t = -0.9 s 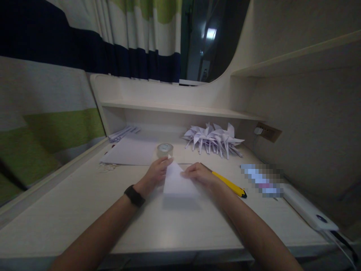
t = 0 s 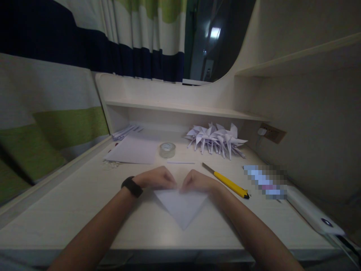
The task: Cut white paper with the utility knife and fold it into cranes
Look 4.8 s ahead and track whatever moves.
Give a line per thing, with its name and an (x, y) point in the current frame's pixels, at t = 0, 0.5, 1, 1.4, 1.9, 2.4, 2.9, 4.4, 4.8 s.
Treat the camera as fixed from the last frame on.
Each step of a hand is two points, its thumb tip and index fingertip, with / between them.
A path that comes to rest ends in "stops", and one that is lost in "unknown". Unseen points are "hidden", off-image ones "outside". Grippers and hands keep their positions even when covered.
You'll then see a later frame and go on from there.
folded white paper triangle: (182, 205) (182, 206) (187, 199) (190, 199) (194, 193) (182, 199) (182, 197) (175, 208) (172, 208)
left hand: (177, 188)/(174, 193) (177, 192)/(177, 194) (175, 188)/(173, 191) (172, 188)/(168, 192) (165, 174)/(164, 178) (179, 185)/(175, 188) (178, 184)/(173, 189) (177, 193)/(175, 196) (174, 193)/(172, 196)
right hand: (181, 193)/(182, 194) (181, 193)/(181, 193) (187, 189)/(187, 189) (190, 188)/(189, 188) (194, 184)/(193, 184) (184, 188)/(185, 189) (184, 186)/(185, 187) (188, 197)/(187, 196) (191, 199)/(190, 198)

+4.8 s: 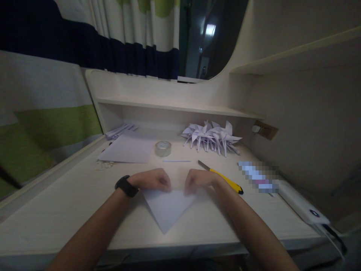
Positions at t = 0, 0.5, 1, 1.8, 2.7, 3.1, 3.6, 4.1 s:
folded white paper triangle: (168, 206) (164, 207) (163, 208) (161, 207) (166, 194) (167, 193) (173, 190) (184, 181)
left hand: (170, 191)/(168, 194) (167, 192)/(164, 195) (168, 195)/(167, 198) (169, 191)/(165, 195) (170, 180)/(166, 186) (172, 178)/(168, 184) (169, 177)/(165, 184) (161, 170)/(156, 177)
right hand: (187, 197)/(186, 196) (192, 198)/(191, 197) (190, 197)/(189, 198) (196, 192)/(194, 195) (190, 179)/(194, 181) (178, 179)/(181, 181) (183, 177)/(188, 180) (195, 171)/(198, 174)

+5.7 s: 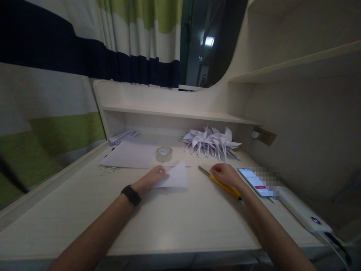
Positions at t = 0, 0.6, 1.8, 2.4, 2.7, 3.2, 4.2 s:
folded white paper triangle: (175, 178) (174, 186) (184, 191) (182, 194) (174, 184) stops
yellow utility knife: (222, 184) (216, 175) (208, 178) (201, 175) (198, 176) (196, 179) (196, 182)
left hand: (171, 175)/(168, 173) (180, 199)/(173, 181) (188, 200)/(191, 181) (184, 186)/(186, 179) (174, 168)/(173, 170) (170, 167)/(170, 169) (171, 171)/(171, 167)
right hand: (211, 171)/(212, 172) (216, 176)/(212, 176) (200, 176)/(202, 179) (200, 179)/(196, 174) (199, 180)/(196, 175) (197, 182)/(193, 178) (197, 186)/(193, 182)

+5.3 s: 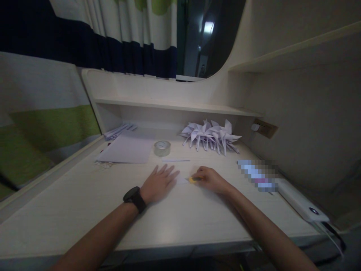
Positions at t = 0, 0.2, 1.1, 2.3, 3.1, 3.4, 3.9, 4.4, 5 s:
folded white paper triangle: (178, 178) (178, 179) (177, 180) (178, 182) (179, 183) (176, 180) (161, 190) (166, 191) (170, 172)
yellow utility knife: (196, 180) (195, 180) (195, 180) (194, 182) (200, 185) (214, 180) (212, 173) (210, 172) (209, 171)
left hand: (176, 182)/(180, 172) (176, 182)/(180, 173) (176, 182)/(180, 173) (173, 181)/(180, 173) (173, 182)/(179, 174) (174, 178)/(176, 171) (174, 188)/(166, 173) (172, 176)/(165, 177) (164, 167)/(165, 174)
right hand: (196, 183)/(191, 179) (193, 185)/(190, 179) (193, 183)/(189, 180) (192, 184)/(189, 183) (196, 188)/(193, 186) (211, 183)/(208, 181) (210, 177)/(206, 175) (208, 173)/(204, 170) (208, 172)/(204, 170)

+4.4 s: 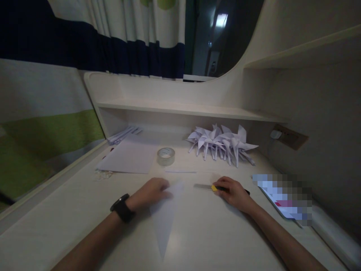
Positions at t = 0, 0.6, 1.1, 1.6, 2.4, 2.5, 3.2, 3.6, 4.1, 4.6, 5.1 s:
folded white paper triangle: (166, 211) (172, 189) (176, 186) (173, 190) (179, 196) (179, 197) (176, 204) (175, 198) (174, 201) (174, 203) (179, 203)
yellow utility knife: (219, 189) (218, 187) (218, 186) (215, 189) (208, 187) (209, 189) (206, 191) (205, 191) (204, 196) (203, 200) (203, 200)
left hand: (174, 193)/(166, 193) (165, 183)/(166, 192) (164, 188)/(168, 190) (166, 191)/(173, 180) (172, 194)/(182, 185) (172, 193)/(180, 185) (169, 196)/(173, 197) (171, 187)/(174, 187) (172, 186)/(174, 182) (172, 186)/(171, 188) (177, 195)/(182, 184)
right hand: (216, 190)/(212, 185) (216, 189)/(212, 186) (216, 188)/(213, 183) (214, 190)/(210, 186) (206, 189)/(204, 187) (206, 191)/(203, 188) (205, 194)/(200, 188) (205, 194)/(200, 188) (202, 199)/(197, 195) (200, 202)/(197, 201) (201, 202)/(197, 201)

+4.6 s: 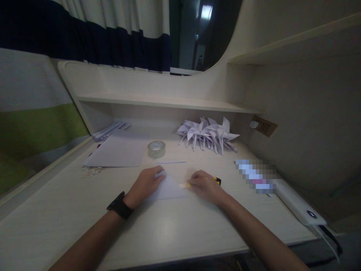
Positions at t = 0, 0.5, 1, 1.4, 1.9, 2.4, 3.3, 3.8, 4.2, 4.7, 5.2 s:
left hand: (164, 175)/(163, 177) (169, 183)/(173, 172) stops

